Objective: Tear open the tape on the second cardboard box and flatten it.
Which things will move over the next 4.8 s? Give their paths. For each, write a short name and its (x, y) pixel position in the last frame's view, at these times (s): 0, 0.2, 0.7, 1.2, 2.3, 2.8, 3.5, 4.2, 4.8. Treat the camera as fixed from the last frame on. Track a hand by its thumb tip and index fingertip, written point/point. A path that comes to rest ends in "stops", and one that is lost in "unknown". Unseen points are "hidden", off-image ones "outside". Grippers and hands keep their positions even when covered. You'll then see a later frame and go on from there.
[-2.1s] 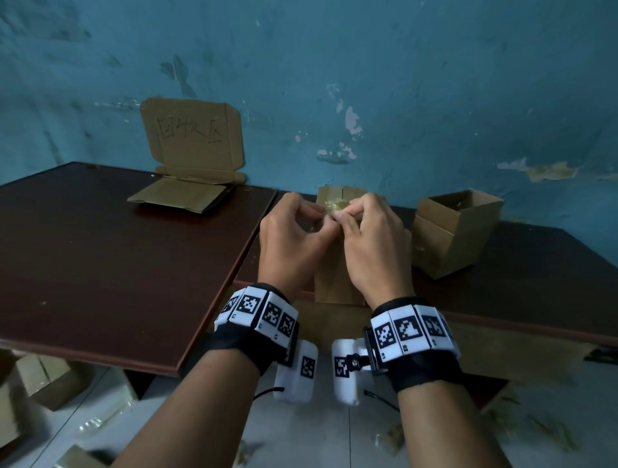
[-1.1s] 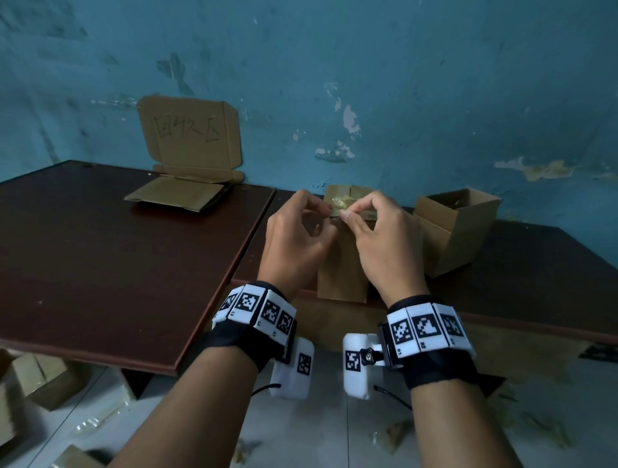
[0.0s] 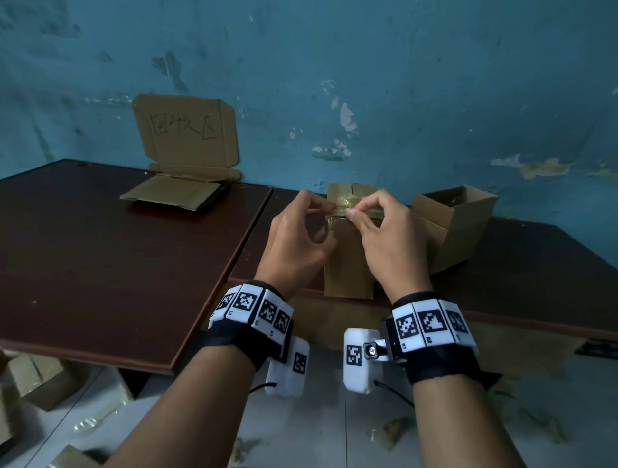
left hand: (332, 232)/(327, 212) (323, 234)/(325, 215) (327, 236)/(323, 225) (318, 218)/(321, 220) (316, 202)/(312, 213) (344, 209)/(324, 220) (336, 215)/(347, 226) (341, 224)/(351, 209) (340, 212)/(335, 216)
right hand: (351, 209)/(358, 213) (348, 209)/(355, 213) (355, 206)/(361, 212) (362, 210)/(368, 214) (355, 215)/(362, 219) (345, 218)/(358, 210) (341, 224)/(349, 218) (346, 227)/(349, 203) (338, 230)/(358, 203)

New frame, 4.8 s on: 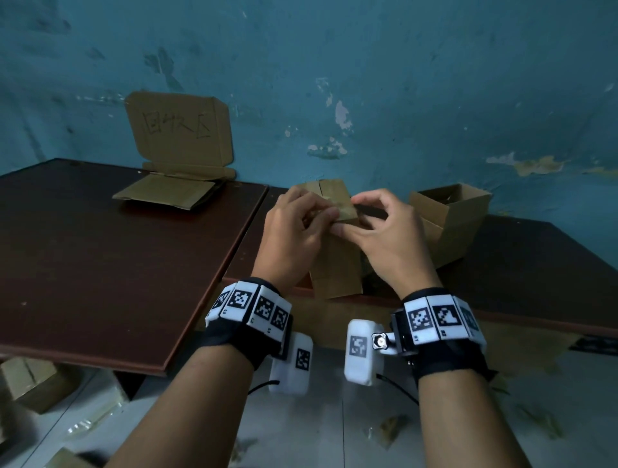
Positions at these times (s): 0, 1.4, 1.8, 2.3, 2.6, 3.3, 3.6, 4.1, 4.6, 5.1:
small brown cardboard box: (335, 246) (338, 245) (339, 246) (337, 246) (334, 249) (322, 248) (318, 247) stops
crumpled strip of clear tape: (341, 212) (345, 206) (345, 204) (346, 207) (348, 213) (338, 217) (336, 218) (330, 218) stops
left hand: (335, 210)/(330, 214) (334, 202)/(330, 210) (329, 198)/(328, 207) (335, 201)/(337, 211) (339, 207)/(341, 214) (329, 213)/(327, 216) (328, 210)/(325, 216) (317, 211)/(315, 219) stops
right hand: (333, 228)/(353, 201) (348, 215)/(354, 207) (349, 211)/(353, 206) (349, 214)/(357, 215) (352, 219)/(361, 214) (345, 231)/(345, 219) (344, 233)/(344, 216) (346, 235)/(339, 219) (339, 246)/(338, 221) (350, 228)/(340, 228)

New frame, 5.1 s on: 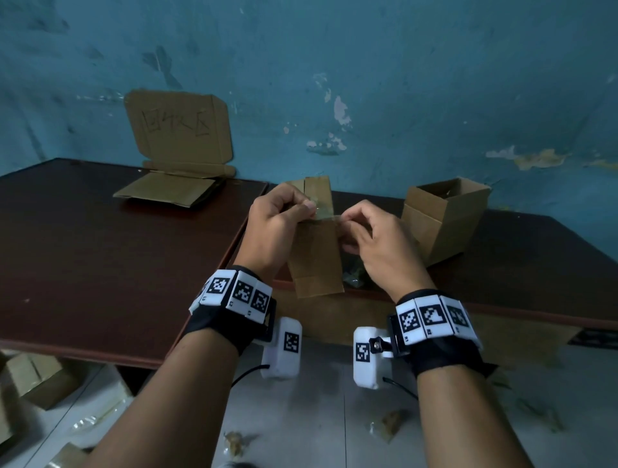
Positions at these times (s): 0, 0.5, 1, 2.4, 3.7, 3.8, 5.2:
small brown cardboard box: (313, 241) (307, 242) (319, 247) (334, 242) stops
crumpled strip of clear tape: (324, 212) (323, 215) (327, 212) (334, 205) (341, 213) (340, 207) (318, 197)
left hand: (311, 203)/(308, 213) (311, 204)/(306, 215) (316, 213)/(308, 220) (331, 215)/(336, 193) (336, 213)/(336, 215) (332, 206)/(333, 211) (305, 192)/(319, 206)
right hand: (348, 223)/(338, 223) (343, 211)/(340, 214) (337, 206)/(343, 215) (337, 209)/(342, 215) (344, 227)/(351, 202) (338, 232)/(351, 197) (333, 242)/(348, 202)

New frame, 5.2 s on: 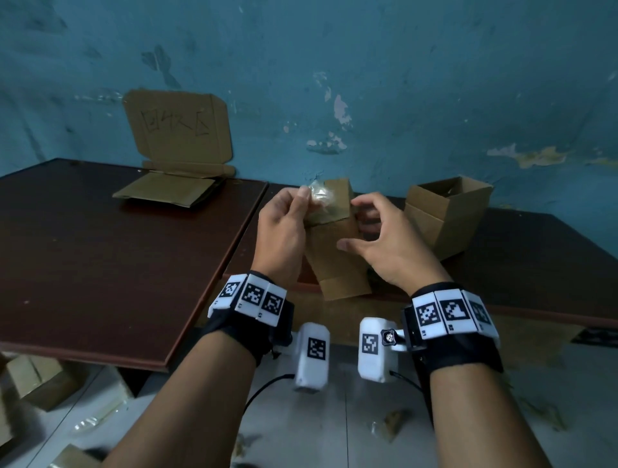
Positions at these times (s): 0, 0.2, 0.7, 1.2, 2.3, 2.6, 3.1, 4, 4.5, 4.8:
small brown cardboard box: (332, 240) (318, 238) (311, 242) (331, 242) (337, 244) (339, 241) (339, 241) (346, 239) (341, 237) (339, 238)
crumpled strip of clear tape: (320, 196) (298, 176) (317, 199) (332, 212) (336, 206) (320, 215) (333, 203) (339, 201) (326, 199) (328, 207)
left hand: (306, 191)/(320, 205) (285, 178)/(300, 188) (305, 190)/(311, 196) (319, 199)/(326, 202) (319, 193)/(329, 194) (304, 188)/(328, 200) (318, 193)/(327, 178) (339, 212)/(350, 196) (328, 200)/(326, 212) (305, 190)/(323, 203)
right hand: (334, 241)/(349, 202) (327, 245)/(345, 214) (314, 232)/(340, 199) (330, 223)/(331, 205) (332, 222)/(332, 187) (338, 214)/(339, 194) (344, 209)/(351, 207) (352, 205)/(354, 213) (355, 225)/(349, 189) (352, 231)/(339, 199)

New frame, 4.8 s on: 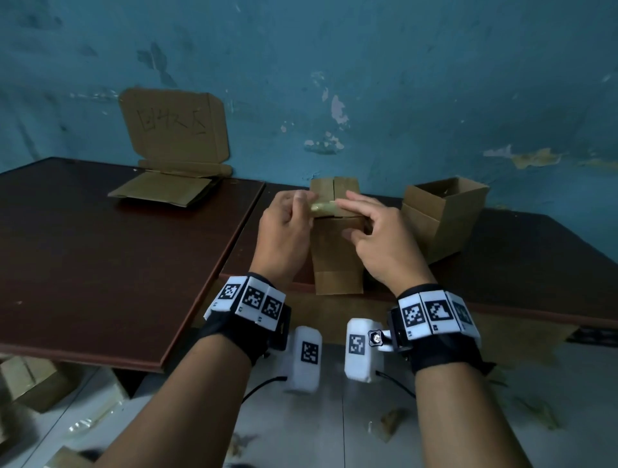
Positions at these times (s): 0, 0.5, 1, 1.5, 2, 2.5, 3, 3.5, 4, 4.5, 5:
small brown cardboard box: (335, 238) (338, 240) (347, 238) (341, 235) (343, 236) (344, 238) (346, 240) (339, 237) (335, 239) (320, 228) (345, 184)
crumpled strip of clear tape: (323, 207) (339, 203) (394, 194) (370, 259) (364, 267) stops
left hand: (302, 190)/(320, 203) (318, 191)/(340, 203) (342, 233)/(345, 200) (331, 222)/(335, 192) (334, 222)/(338, 193) (337, 226)/(338, 194) (340, 229)/(340, 194) (331, 213)/(328, 184) (350, 213)/(318, 185) (321, 206)/(287, 184) (354, 228)/(317, 164)
right hand: (348, 231)/(335, 199) (336, 214)/(336, 202) (385, 199)/(387, 195) (380, 260)/(375, 251) (386, 235)/(387, 226) (352, 218)/(352, 203) (357, 219)/(360, 219) (354, 216)/(357, 216) (379, 225)/(378, 220) (373, 257)/(369, 259) (378, 165)/(357, 204)

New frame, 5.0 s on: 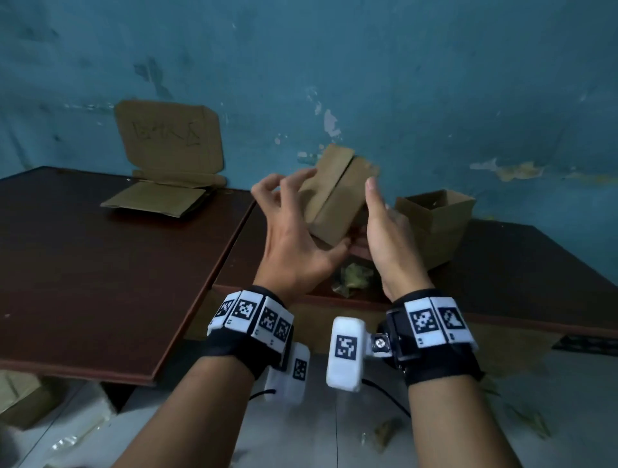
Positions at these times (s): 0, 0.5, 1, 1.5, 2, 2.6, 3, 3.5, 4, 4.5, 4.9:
small brown cardboard box: (337, 197) (346, 193) (342, 203) (355, 209) (344, 217) (335, 208) (318, 208) (355, 215) (360, 214) (345, 195) (375, 200)
left hand: (346, 240)/(309, 178) (344, 224)/(310, 183) (341, 234)/(305, 185) (323, 228)/(313, 190) (305, 223)/(303, 194) (298, 206)/(275, 192) (310, 222)/(260, 212) (319, 225)/(294, 190) (313, 206)/(308, 196) (294, 198)/(291, 172) (312, 190)/(316, 178)
right hand: (368, 180)/(348, 216) (338, 203)/(374, 189) (328, 221)/(368, 196) (348, 220)/(375, 206) (365, 217)/(360, 225) (371, 214)/(363, 207) (351, 219)/(356, 198) (361, 212)/(403, 198) (412, 201)/(400, 223) (387, 181)/(408, 171) (432, 172)/(410, 171)

